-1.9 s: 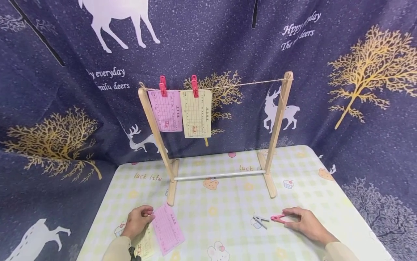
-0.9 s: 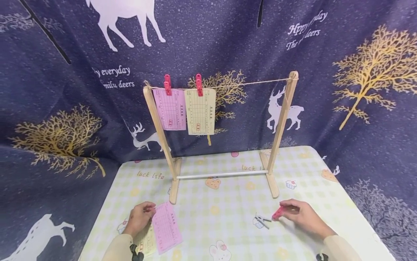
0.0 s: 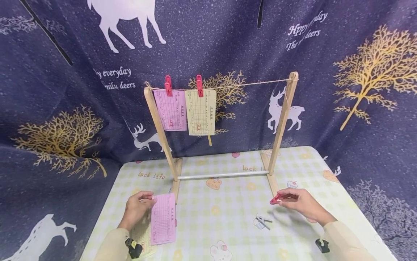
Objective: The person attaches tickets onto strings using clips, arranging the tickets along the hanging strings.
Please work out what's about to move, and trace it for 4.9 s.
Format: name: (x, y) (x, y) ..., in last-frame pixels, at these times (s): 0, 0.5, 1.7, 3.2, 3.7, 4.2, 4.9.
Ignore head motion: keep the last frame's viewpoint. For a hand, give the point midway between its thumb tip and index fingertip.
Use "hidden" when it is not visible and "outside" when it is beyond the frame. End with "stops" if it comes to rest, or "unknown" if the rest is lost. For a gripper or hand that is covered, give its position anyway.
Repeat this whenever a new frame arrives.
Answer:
pink paper ticket: (163, 218) (171, 205) (183, 174) (203, 138) (210, 127) (219, 122) (232, 115)
red clip: (276, 199) (277, 191) (275, 158) (267, 108) (262, 95) (255, 87) (242, 77)
left hand: (152, 199) (160, 191) (172, 165) (187, 125) (194, 114) (205, 105) (219, 96)
right hand: (279, 200) (278, 189) (277, 156) (269, 105) (262, 91) (255, 81) (242, 70)

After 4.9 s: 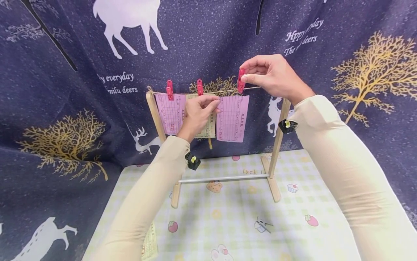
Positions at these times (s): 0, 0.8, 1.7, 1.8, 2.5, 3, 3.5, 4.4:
red clip: (241, 81) (234, 81) (233, 88) stops
left hand: (219, 100) (219, 95) (219, 94) (219, 94) (219, 95) (216, 103) (205, 122) (178, 166)
right hand: (241, 74) (232, 74) (230, 81) (230, 82) (229, 82) (243, 87) (257, 134) (266, 177)

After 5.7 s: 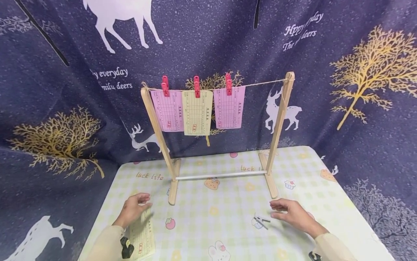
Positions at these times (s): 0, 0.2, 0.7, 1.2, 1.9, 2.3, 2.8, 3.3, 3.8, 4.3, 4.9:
yellow paper ticket: (142, 236) (142, 236) (142, 236) (142, 236) (142, 236) (142, 236) (142, 236) (137, 222) (136, 223) (135, 222) (137, 218)
left hand: (148, 201) (146, 205) (138, 212) (135, 217) (131, 220) (130, 219) (128, 219) (129, 221) (128, 219) (130, 218) (133, 217)
right hand: (270, 210) (271, 214) (270, 220) (268, 222) (268, 223) (266, 224) (264, 225) (264, 224) (264, 224) (264, 223) (265, 219)

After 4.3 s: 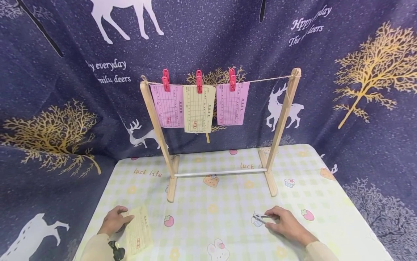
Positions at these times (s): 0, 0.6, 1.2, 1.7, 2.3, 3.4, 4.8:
yellow paper ticket: (138, 231) (139, 227) (146, 210) (151, 201) (166, 187) (181, 170) (203, 149)
gray clip: (261, 218) (262, 217) (264, 204) (268, 189) (274, 175) (276, 151) (283, 127)
left hand: (128, 215) (130, 214) (133, 197) (137, 187) (153, 172) (169, 155) (193, 133)
right hand: (264, 221) (265, 218) (268, 205) (271, 188) (273, 171) (276, 149) (284, 124)

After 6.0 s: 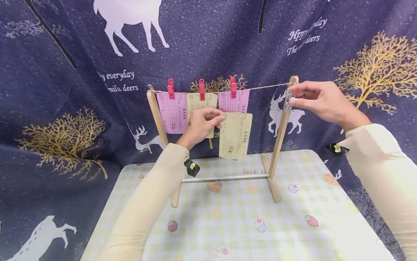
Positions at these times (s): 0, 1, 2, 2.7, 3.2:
yellow paper ticket: (235, 135) (257, 116) (266, 112) stops
gray clip: (287, 101) (282, 76) (277, 73) (274, 79) (272, 82)
left hand: (225, 117) (247, 100) (255, 94) stops
right hand: (289, 96) (283, 70) (278, 66) (275, 73) (273, 77)

